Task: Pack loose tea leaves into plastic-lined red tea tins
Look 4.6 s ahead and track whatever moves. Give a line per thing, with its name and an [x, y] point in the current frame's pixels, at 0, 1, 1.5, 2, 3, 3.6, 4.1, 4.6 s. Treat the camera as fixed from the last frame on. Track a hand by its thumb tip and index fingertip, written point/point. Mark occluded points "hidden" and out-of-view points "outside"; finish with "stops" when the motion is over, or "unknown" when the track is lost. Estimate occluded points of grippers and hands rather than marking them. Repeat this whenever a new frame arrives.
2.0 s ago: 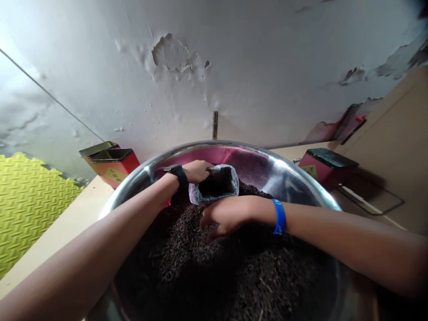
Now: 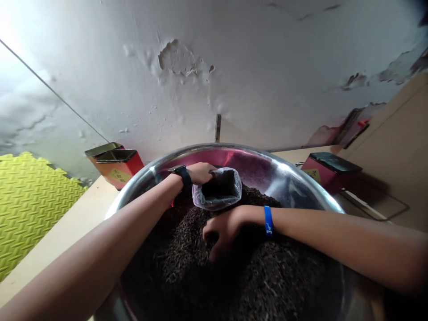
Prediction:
right hand: [215, 266]/[206, 240] [204, 214]/[208, 211] [214, 231]/[210, 215] [205, 274]/[203, 256] [213, 254]/[205, 240] [223, 286]/[210, 258] [206, 202]/[208, 196] [207, 248]/[205, 242]

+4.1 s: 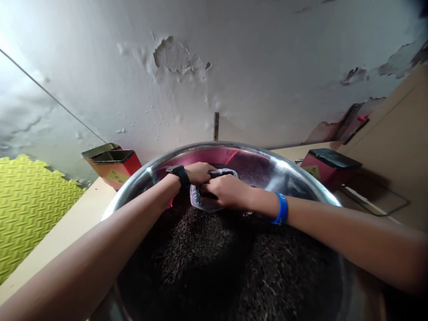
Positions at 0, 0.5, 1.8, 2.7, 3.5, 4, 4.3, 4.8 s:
right hand: [204, 202]/[206, 196] [205, 249]/[203, 243] [205, 203]/[207, 199] [215, 277]/[217, 258] [196, 225]/[201, 223] [216, 237]/[213, 222] [215, 267]/[216, 248] [215, 248]/[213, 238]

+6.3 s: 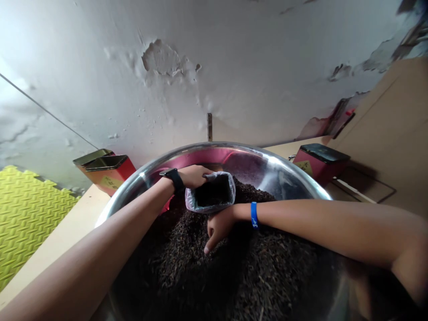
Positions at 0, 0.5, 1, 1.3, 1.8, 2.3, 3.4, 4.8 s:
right hand: [208, 255]/[220, 243] [209, 259]/[217, 246] [218, 266]/[215, 254] [221, 272]/[221, 263] [222, 274]/[216, 272] [204, 273]/[209, 261] unknown

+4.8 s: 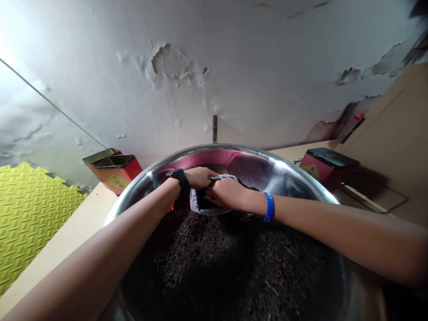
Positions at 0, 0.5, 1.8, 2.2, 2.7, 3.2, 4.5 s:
plastic-lined red tea tin: [213, 195] [214, 193] [214, 195] [215, 197] [215, 197] [215, 196] [201, 182]
left hand: [214, 184]/[223, 183] [211, 182]/[222, 182] [213, 184]/[225, 181] [212, 185]/[223, 183] [213, 187]/[225, 182] [214, 189]/[225, 183] [199, 168]/[193, 175]
right hand: [206, 197]/[211, 195] [193, 232]/[198, 228] [192, 244]/[197, 238] [213, 274]/[204, 250] [197, 259]/[201, 247] [197, 229]/[199, 220] [205, 192]/[204, 185]

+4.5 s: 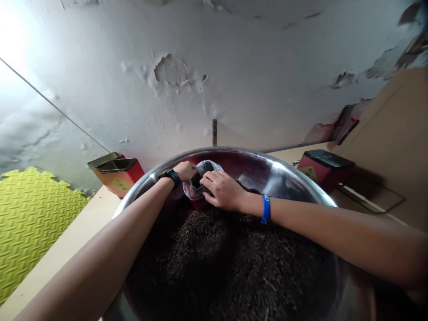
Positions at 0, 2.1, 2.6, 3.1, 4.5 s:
plastic-lined red tea tin: [202, 184] [211, 189] stops
left hand: [200, 170]/[194, 178] [211, 177]/[204, 183] stops
right hand: [205, 193]/[204, 186] [212, 210]/[212, 205] [213, 211]/[213, 206] [215, 212]/[213, 207] [217, 214]/[213, 208]

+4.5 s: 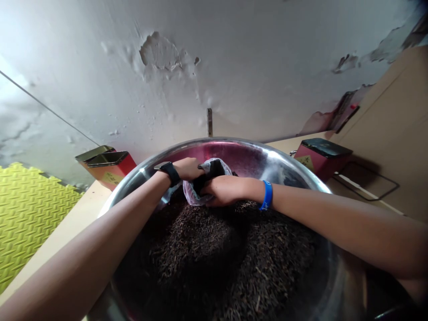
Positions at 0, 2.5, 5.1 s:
right hand: [210, 206]/[206, 200] [212, 209]/[207, 201] [199, 198]/[199, 190]

